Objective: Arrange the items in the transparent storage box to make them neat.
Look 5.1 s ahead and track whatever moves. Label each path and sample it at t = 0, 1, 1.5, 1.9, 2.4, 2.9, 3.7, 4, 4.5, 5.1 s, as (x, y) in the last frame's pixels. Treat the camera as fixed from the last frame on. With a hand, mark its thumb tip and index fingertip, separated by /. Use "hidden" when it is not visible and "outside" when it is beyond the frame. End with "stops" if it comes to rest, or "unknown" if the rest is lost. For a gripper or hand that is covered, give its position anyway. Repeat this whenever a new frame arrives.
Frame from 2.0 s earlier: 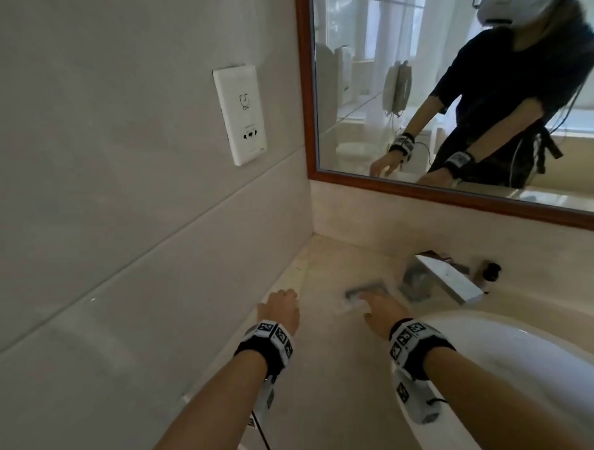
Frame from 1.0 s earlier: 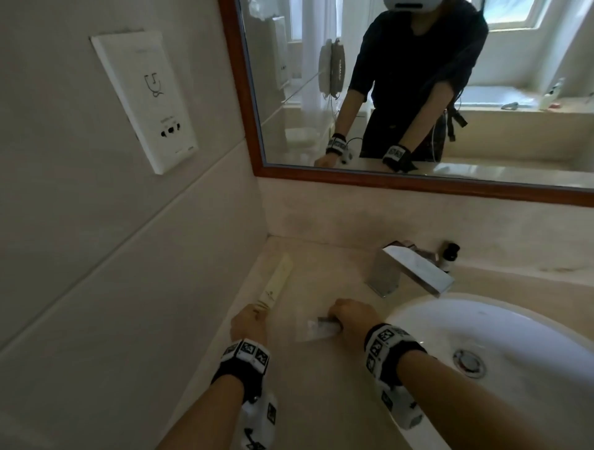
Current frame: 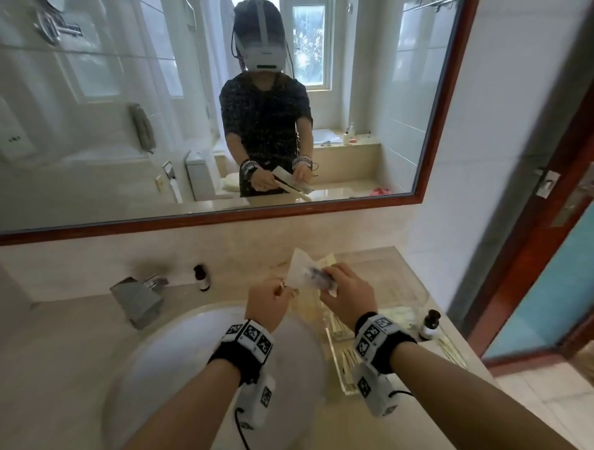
long pale yellow packet: (317, 266) (357, 332) (362, 333) (368, 330) (376, 327) (383, 324) stops
clear packet with gray razor: (309, 274) (350, 318) (355, 319) (354, 317) (346, 317) (364, 316) (364, 316) (364, 316) (364, 316) (351, 315)
small dark bottle with white label: (201, 277) (201, 277) (201, 277) (201, 277) (201, 277) (201, 277) (202, 280) (261, 271) (354, 276) (416, 314)
left hand: (288, 288)/(287, 303) (324, 323)/(316, 322) (330, 325)/(324, 324) (345, 318)/(346, 306) (338, 325)/(340, 314) (254, 298)/(255, 286) (209, 289)/(209, 280) (262, 285)/(267, 276) (349, 299)/(357, 284) (385, 335)/(383, 330)
right hand: (319, 294)/(318, 276) (368, 313)/(360, 308) (371, 318)/(371, 318) (365, 317)/(364, 315) (361, 313)/(352, 308) (295, 291)/(295, 293) (262, 300)/(260, 302) (259, 275)/(262, 268) (347, 270)/(353, 269) (409, 301)/(415, 303)

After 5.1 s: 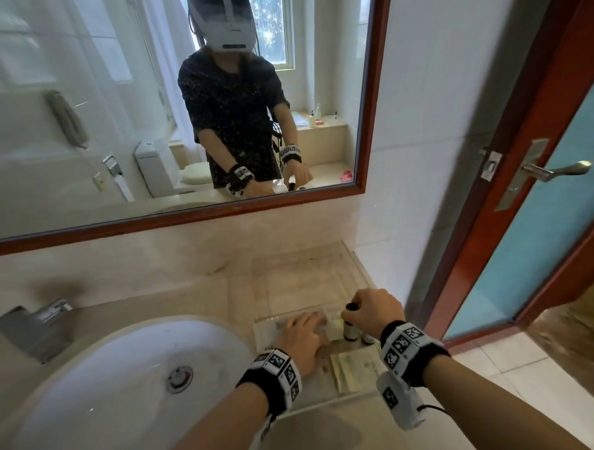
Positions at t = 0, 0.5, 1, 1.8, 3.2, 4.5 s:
left hand: (323, 346)/(324, 338) (309, 342)/(320, 340) (287, 348)/(293, 319) (305, 354)/(308, 342) (326, 369)/(327, 358) (325, 382)/(315, 364)
right hand: (345, 308)/(354, 308) (345, 322)/(349, 312) (308, 327)/(301, 315) (323, 339)/(328, 345) (359, 350)/(358, 356) (337, 384)/(330, 360)

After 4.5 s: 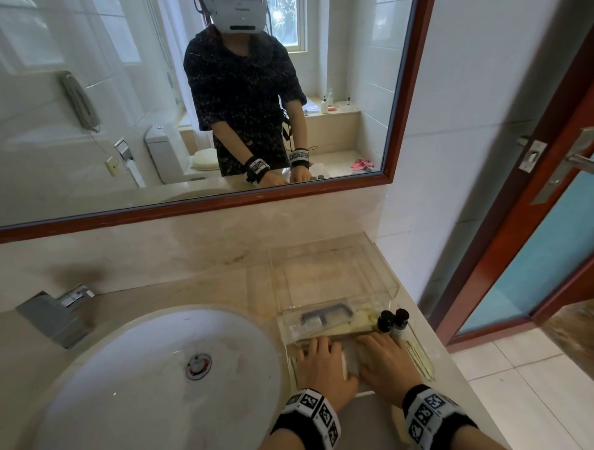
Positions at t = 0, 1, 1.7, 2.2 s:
left hand: (351, 377)/(339, 357) (351, 371)/(344, 352) (347, 366)/(342, 351) (349, 360)/(347, 355)
right hand: (364, 379)/(356, 355) (356, 368)/(355, 364) (361, 358)/(363, 355) (359, 355)/(361, 358)

